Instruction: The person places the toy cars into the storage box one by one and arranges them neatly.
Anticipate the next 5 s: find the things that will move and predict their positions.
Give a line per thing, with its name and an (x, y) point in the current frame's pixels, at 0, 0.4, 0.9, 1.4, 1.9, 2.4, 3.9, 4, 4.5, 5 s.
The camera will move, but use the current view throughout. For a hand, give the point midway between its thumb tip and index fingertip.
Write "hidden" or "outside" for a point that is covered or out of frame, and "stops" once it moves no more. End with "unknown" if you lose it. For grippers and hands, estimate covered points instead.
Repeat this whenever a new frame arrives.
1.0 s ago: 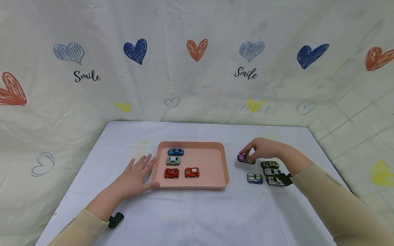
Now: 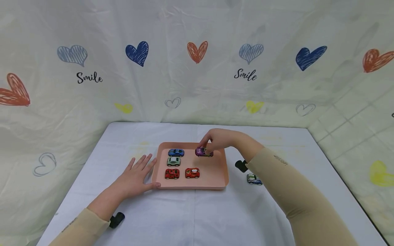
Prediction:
purple toy car: (204, 152) (195, 157) (192, 161) stops
right hand: (207, 152) (196, 156) (194, 161) (192, 160) (195, 155) (209, 152) (257, 179) (257, 180) (258, 181) (255, 173)

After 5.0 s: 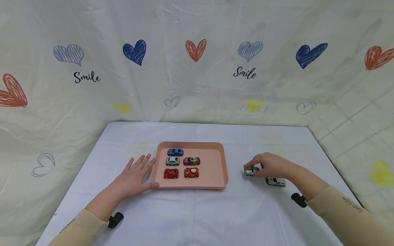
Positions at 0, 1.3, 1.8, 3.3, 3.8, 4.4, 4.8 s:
white, green and blue toy car: (252, 172) (206, 148) (194, 148) (192, 153) stops
right hand: (254, 173) (207, 149) (195, 149) (194, 150) (197, 148) (219, 146) (241, 152)

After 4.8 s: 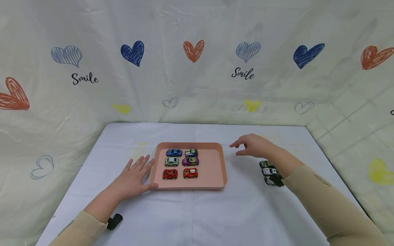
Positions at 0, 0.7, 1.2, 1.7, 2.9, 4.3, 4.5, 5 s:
green camouflage toy car: (267, 164) (267, 164) (268, 164) (268, 164) (260, 157) (214, 164) (212, 168) (211, 172)
right hand: (239, 152) (263, 160) (271, 163) (273, 165) (264, 158) (218, 164) (216, 169) (215, 173)

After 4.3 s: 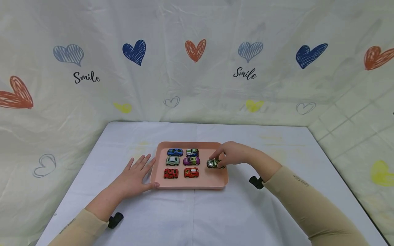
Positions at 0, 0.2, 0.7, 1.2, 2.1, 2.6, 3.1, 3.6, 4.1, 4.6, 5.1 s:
green camouflage toy car: (215, 164) (213, 168) (212, 172) stops
white and black toy police car: (272, 172) (272, 172) (272, 172) (272, 172) (272, 172) (272, 172) (273, 171) (273, 171) (271, 168) (267, 165) (255, 161)
right hand: (219, 164) (217, 168) (216, 173) (215, 169) (245, 163) (268, 170) (276, 172) (276, 173) (274, 169) (269, 166) (257, 161)

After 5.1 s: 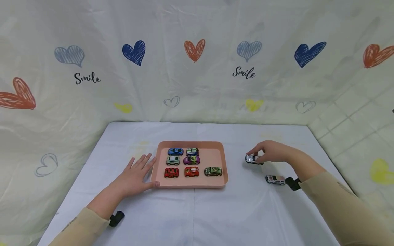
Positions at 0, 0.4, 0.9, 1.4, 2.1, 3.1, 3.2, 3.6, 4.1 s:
white and black toy police car: (254, 160) (239, 154) (218, 153) (212, 158) stops
right hand: (257, 159) (241, 154) (221, 153) (213, 158) (213, 160) (217, 154) (219, 154) (229, 156) (246, 162)

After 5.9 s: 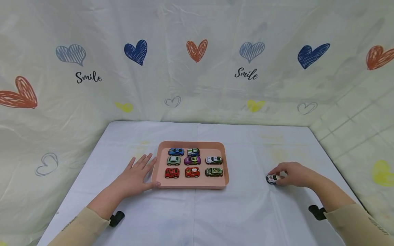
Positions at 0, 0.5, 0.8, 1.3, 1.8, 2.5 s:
white toy car with red markings: (276, 179) (272, 174) (266, 170) (250, 161) (230, 152) (211, 149)
right hand: (279, 181) (274, 175) (268, 171) (253, 162) (232, 153) (213, 150)

